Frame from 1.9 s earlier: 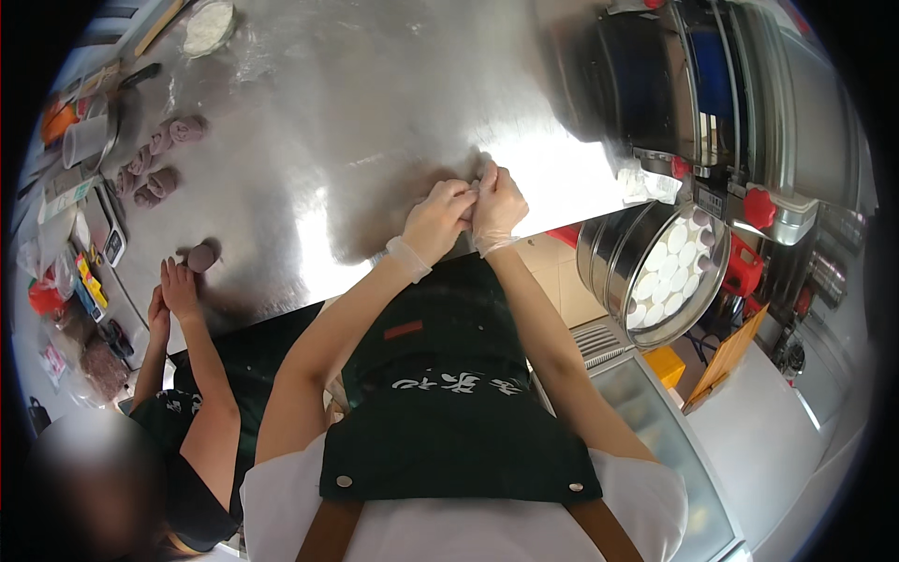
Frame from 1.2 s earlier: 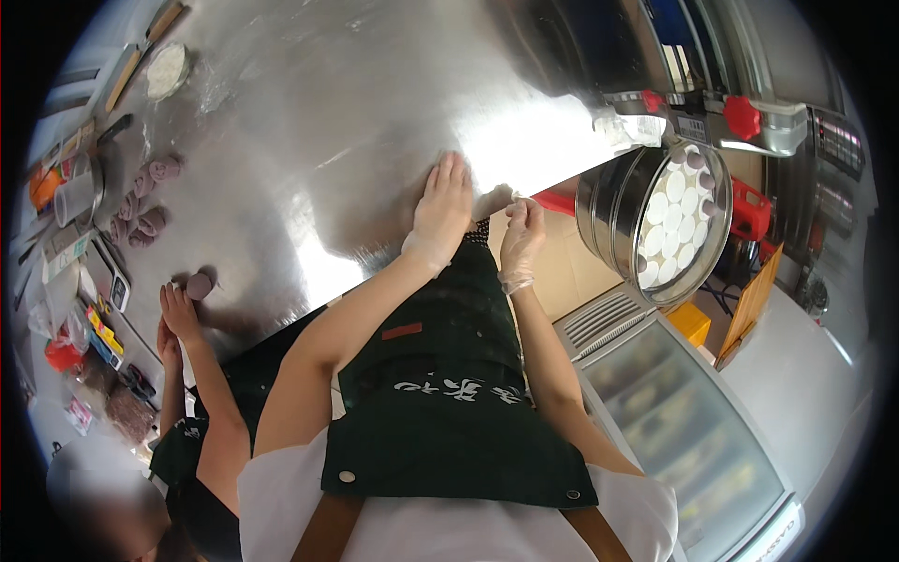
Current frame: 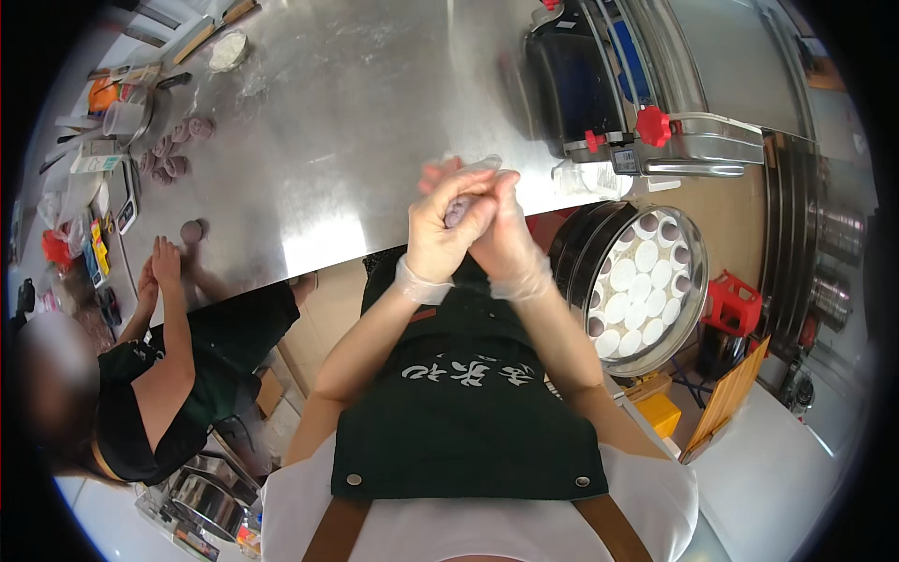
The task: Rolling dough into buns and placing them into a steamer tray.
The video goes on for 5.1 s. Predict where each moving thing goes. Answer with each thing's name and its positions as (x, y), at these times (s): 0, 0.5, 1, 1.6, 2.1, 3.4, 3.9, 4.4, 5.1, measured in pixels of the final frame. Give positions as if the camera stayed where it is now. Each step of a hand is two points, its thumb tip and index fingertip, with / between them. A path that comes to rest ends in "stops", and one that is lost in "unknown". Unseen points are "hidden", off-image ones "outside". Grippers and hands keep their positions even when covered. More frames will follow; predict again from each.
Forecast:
purple dough ball: (461, 209) (489, 216) (496, 201) (490, 188) (481, 189) (453, 193) (401, 216) (388, 204) (374, 191)
left hand: (497, 211)/(486, 168) (491, 199)/(491, 165) (509, 187)/(507, 140) (504, 192)/(487, 132) (495, 194)/(472, 123) (467, 182)/(450, 134) (393, 199)/(395, 164) (319, 221)/(310, 184) (355, 211)/(367, 165)
right hand: (516, 179)/(453, 165) (524, 181)/(480, 166) (540, 178)/(495, 149) (521, 157)/(460, 139) (501, 146)/(446, 147) (459, 143)/(410, 153) (417, 174)/(378, 181) (377, 193)/(398, 157) (390, 195)/(408, 162)

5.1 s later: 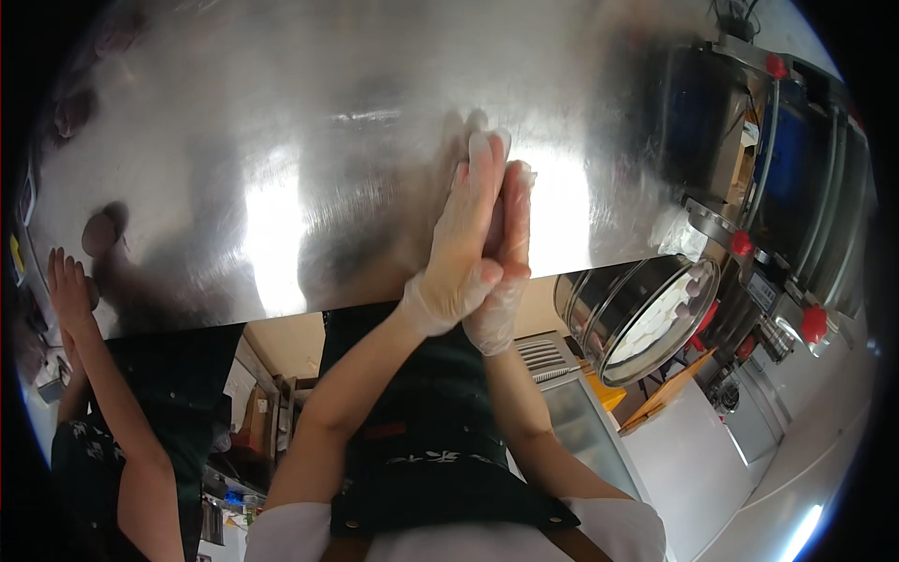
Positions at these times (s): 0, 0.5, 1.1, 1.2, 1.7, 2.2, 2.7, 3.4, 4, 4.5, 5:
purple dough ball: (494, 232) (491, 226) (488, 230) (487, 231) (494, 233) (486, 241) hidden hidden (478, 241) (483, 240) (470, 242)
right hand: (546, 271)/(539, 172) (544, 256)/(536, 154) unknown

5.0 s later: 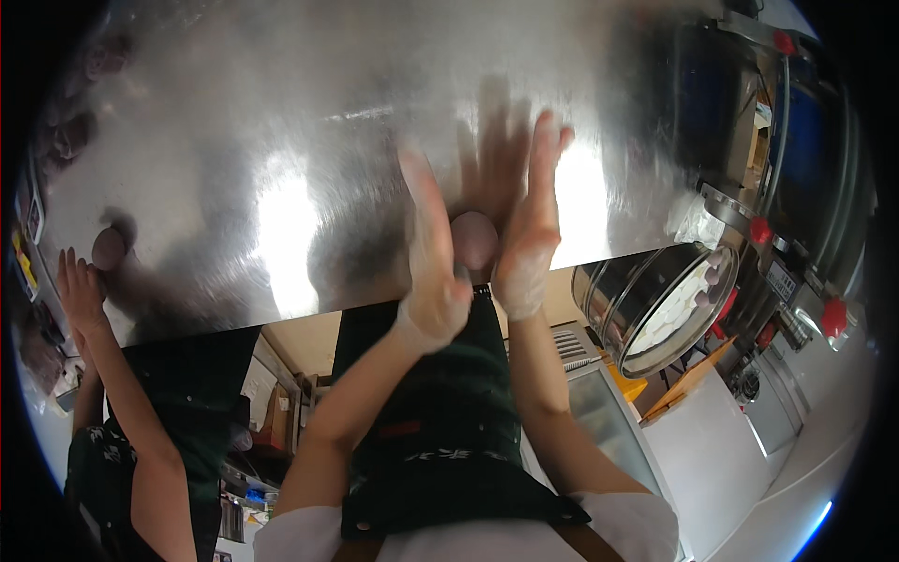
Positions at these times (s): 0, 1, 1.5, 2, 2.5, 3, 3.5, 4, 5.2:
purple dough ball: (473, 239) (556, 254) (689, 339) (676, 313) hidden hidden hidden hidden hidden
purple dough piece: hidden hidden hidden hidden hidden (97, 63) (120, 52) (457, 163) (477, 159)
left hand: (456, 284)/(414, 144) (371, 165)/(367, 132) (374, 164)/(378, 125) (451, 226)/(461, 185) (437, 280)/(423, 262) (210, 141)/(145, 137) (170, 43)/(146, 28) (469, 197)/(417, 117) (464, 167)/(464, 147)
right hand: (551, 252)/(536, 139) (540, 272)/(588, 238) (684, 335)/(697, 338) (670, 313)/(684, 316) (662, 284)/(676, 273) (540, 77)/(567, 42) (553, 89)/(566, 53) (471, 91)/(480, 67) (458, 79)/(469, 87)

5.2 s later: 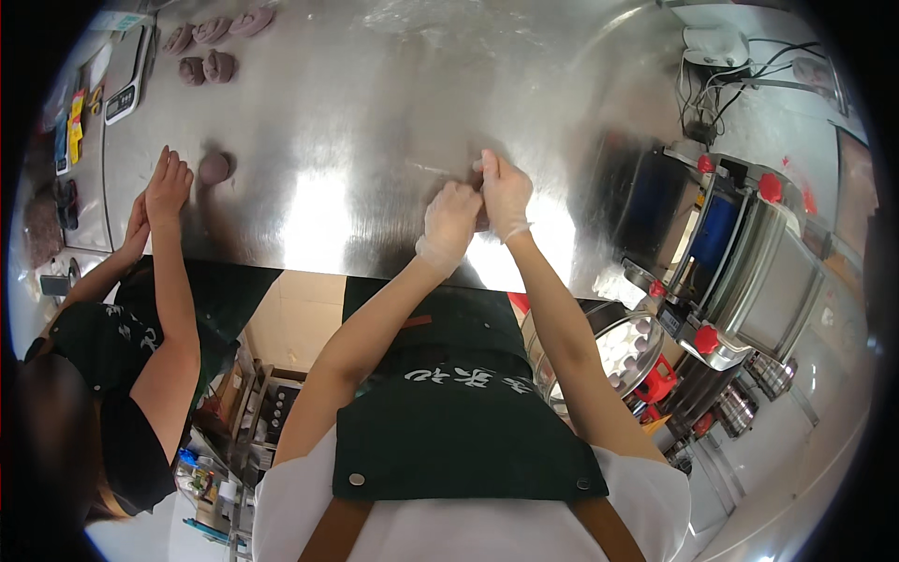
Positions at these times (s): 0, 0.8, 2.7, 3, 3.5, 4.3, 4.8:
purple dough piece: (480, 211) hidden (479, 201) (485, 199) (493, 203) (493, 225) (485, 221)
left hand: (470, 214)/(473, 203) (467, 225)/(484, 208) (466, 207)/(465, 199) (482, 209)/(477, 204) (487, 207)/(490, 198) (476, 222)/(486, 214) (470, 227)/(487, 199)
right hand: (482, 162)/(486, 168) (500, 183)/(509, 175) (500, 159)/(496, 171) (504, 166)/(504, 178) (511, 170)/(509, 176) (519, 201)/(507, 200) (504, 192)/(509, 187)

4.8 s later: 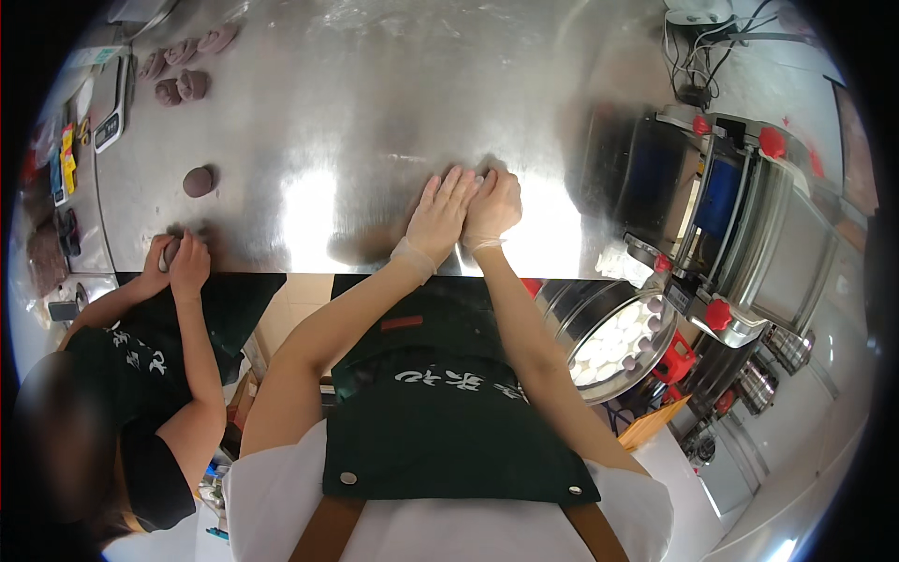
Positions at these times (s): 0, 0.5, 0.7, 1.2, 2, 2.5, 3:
purple dough piece: (471, 205) (465, 202) (450, 207) (462, 197) (480, 196) (487, 200) (493, 217)
left hand: (459, 214)/(473, 183) (466, 224)/(462, 204) (459, 218)/(448, 197) (468, 212)/(461, 191) (478, 207)/(478, 188) (480, 216)/(488, 193) (483, 237)/(500, 211)
right hand: (490, 174)/(495, 169) (481, 175)/(484, 171) (450, 153)/(462, 159) (463, 144)/(472, 162) (501, 157)/(503, 176) (511, 172)/(510, 184) (513, 195)/(510, 204)

